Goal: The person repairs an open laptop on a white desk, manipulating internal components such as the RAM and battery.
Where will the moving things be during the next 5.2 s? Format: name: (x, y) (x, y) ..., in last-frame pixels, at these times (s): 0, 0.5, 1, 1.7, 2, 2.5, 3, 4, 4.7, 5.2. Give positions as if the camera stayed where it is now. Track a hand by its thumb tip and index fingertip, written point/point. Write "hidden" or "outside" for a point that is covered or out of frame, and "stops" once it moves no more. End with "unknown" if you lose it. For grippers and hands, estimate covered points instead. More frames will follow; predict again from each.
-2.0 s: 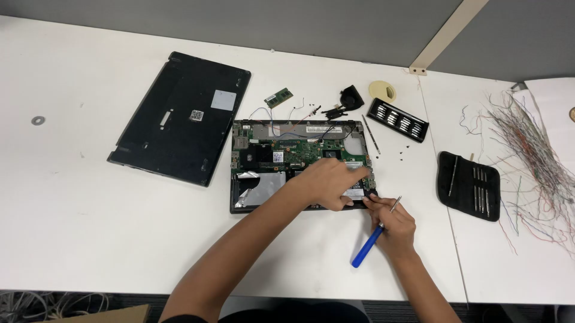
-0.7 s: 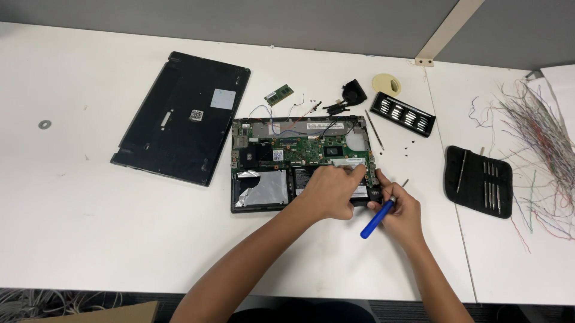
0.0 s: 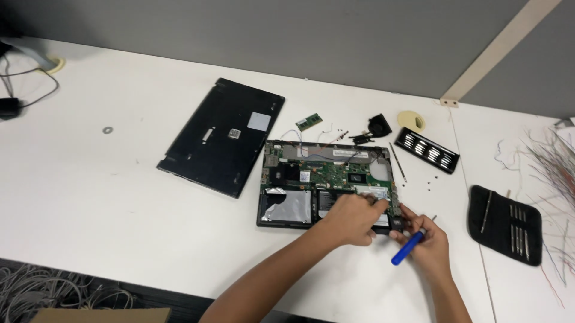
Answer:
blue-handled screwdriver: (412, 242) (406, 255) (399, 257) (405, 261) (450, 250) (423, 215) (399, 198) (418, 225) (475, 187) (491, 191)
black plastic speaker assembly: (395, 225) (395, 234) (393, 234) (394, 236) (382, 237) stops
left hand: (371, 235)/(378, 208) (370, 241)/(375, 214) (371, 240)/(373, 211) (355, 185)/(353, 174) (306, 154)/(306, 148) (285, 152)/(289, 148) (285, 153)/(289, 147) (301, 161)/(304, 154) (313, 166)/(314, 161) (317, 170)/(319, 164)
right hand: (394, 234)/(414, 234) (388, 240)/(407, 247) (386, 240)/(403, 251) (384, 243)/(408, 252) (441, 215)/(427, 213) (401, 185)/(393, 202) (375, 178)/(374, 196) (407, 202)/(396, 213) (439, 173)/(435, 173) (461, 183)/(458, 188)

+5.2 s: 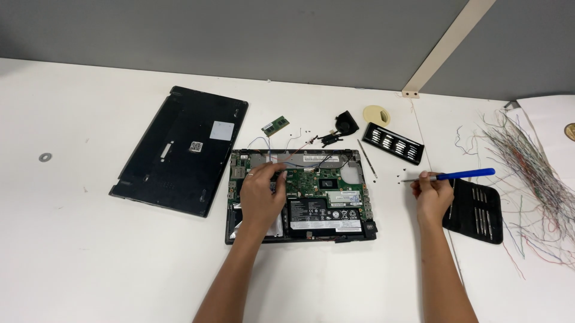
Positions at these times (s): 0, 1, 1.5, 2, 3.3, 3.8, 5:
blue-handled screwdriver: (451, 176) (437, 174) (389, 161) (364, 156) (299, 140) (315, 145) (316, 145)
left hand: (282, 174)/(283, 167) (285, 174)/(289, 170) (263, 159)/(265, 154) (256, 157)/(257, 152) (250, 158)/(253, 151) stops
right hand: (424, 171)/(421, 176) (413, 168)/(410, 174) (362, 165)/(359, 171) (336, 165)/(336, 169) (279, 155)/(282, 155) (292, 159)/(294, 160) (297, 155)/(300, 156)

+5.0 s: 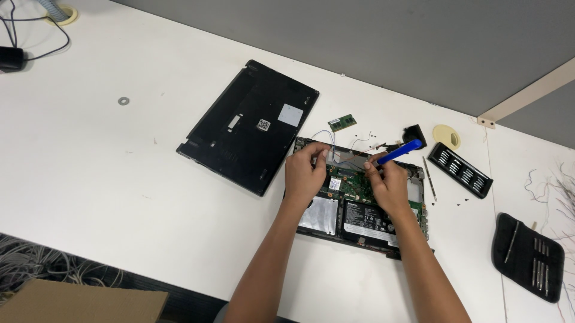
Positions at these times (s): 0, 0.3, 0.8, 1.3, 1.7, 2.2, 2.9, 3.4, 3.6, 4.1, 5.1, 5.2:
blue-handled screwdriver: (391, 156) (388, 156) (385, 156) (386, 153) (384, 148) (379, 147) (384, 142) (380, 143) (381, 142) (387, 146) (455, 183) (457, 190)
left hand: (324, 152)/(328, 147) (324, 152)/(328, 147) (324, 152)/(329, 147) (328, 152)/(332, 147) (401, 157)/(395, 138) (380, 148)/(389, 137) (387, 141)/(407, 125) (386, 134)/(400, 121) (391, 139)/(399, 120) (366, 134)/(388, 124) (327, 164)/(345, 158) (327, 167)/(342, 161)
right hand: (367, 161)/(369, 163) (364, 163)/(367, 164) (363, 163)/(366, 164) (364, 164)/(366, 164) (366, 172)/(369, 173) (371, 164)/(367, 152) (372, 164)/(370, 153) (370, 163)/(370, 152) (369, 162)/(370, 154) (370, 160)/(378, 146) (445, 189)/(430, 198) (449, 194)/(430, 198)

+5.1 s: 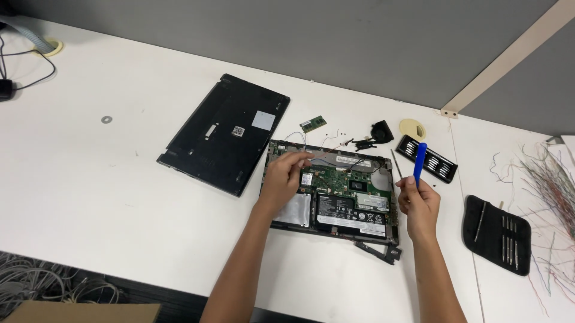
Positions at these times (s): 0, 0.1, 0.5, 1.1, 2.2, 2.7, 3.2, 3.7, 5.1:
blue-handled screwdriver: (418, 170) (420, 176) (419, 172) (416, 183) (436, 207) (431, 210) (426, 209) (434, 199) (429, 196)
left hand: (297, 164)/(313, 156) (297, 167)/(311, 160) (305, 167)/(316, 163) (322, 174)/(327, 171) (372, 232)/(371, 222) (374, 234)/(373, 222) (374, 227)/(376, 218) (428, 200)/(447, 190) (432, 207)/(447, 184)
right hand: (409, 176)/(399, 187) (413, 181)/(398, 187) (413, 180)/(400, 191) (403, 179)/(401, 200) (416, 209)/(412, 209) (409, 212)/(407, 211) (405, 211)/(405, 210) (409, 219)/(406, 219) (409, 214)/(414, 204)

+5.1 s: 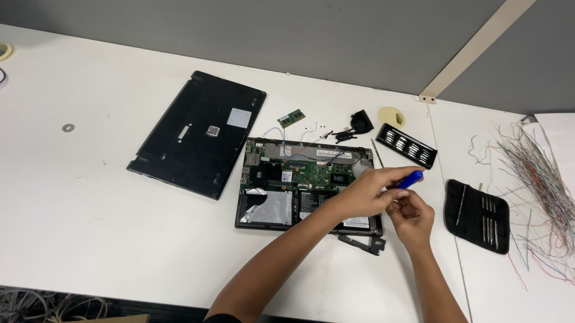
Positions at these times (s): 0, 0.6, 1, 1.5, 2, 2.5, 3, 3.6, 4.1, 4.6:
blue-handled screwdriver: (404, 184) (405, 188) (404, 185) (409, 187) (376, 207) (365, 213) (395, 195) (405, 191) (428, 204) (396, 255)
left hand: (406, 195)/(420, 171) (400, 194)/(420, 167) (400, 193)/(418, 167) (389, 183)/(414, 166) (363, 179)/(376, 166) (337, 186)/(370, 165) (342, 214)/(365, 171) (354, 237)/(373, 190) (355, 234)/(368, 220) (352, 230)/(370, 224)
right hand: (387, 203)/(390, 193) (382, 205)/(384, 195) (379, 205)/(383, 193) (388, 201)/(390, 193) (379, 214)/(378, 209) (378, 219)/(375, 209) (400, 204)/(404, 197) (408, 199)/(409, 193) (406, 206)/(418, 218) (373, 270)/(382, 257)

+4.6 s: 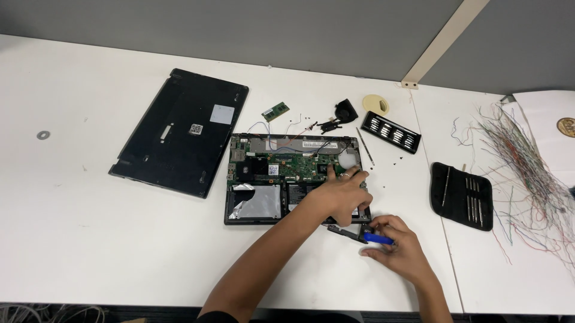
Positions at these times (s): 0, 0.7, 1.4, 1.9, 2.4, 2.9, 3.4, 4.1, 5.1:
blue-handled screwdriver: (383, 240) (393, 224) (388, 222) (390, 222) (388, 220) (382, 219) (381, 222) (401, 221) (393, 202)
black plastic speaker assembly: (356, 234) (364, 218) (364, 217) (364, 216) stops
left hand: (339, 218)/(357, 211) (346, 219)/(360, 209) (345, 217)/(358, 211) (342, 226)/(359, 211) (344, 228)/(361, 212) (347, 228)/(362, 209) (353, 228)/(359, 212) (351, 217)/(354, 195) (353, 217)/(356, 195)
right hand: (361, 255)/(369, 242) (368, 228)/(373, 220) (365, 226)/(374, 218) (364, 222)/(370, 208) (362, 223)/(371, 218) (363, 221)/(371, 216) (367, 221)/(373, 223) (372, 220)/(386, 229) (368, 213)/(393, 223)

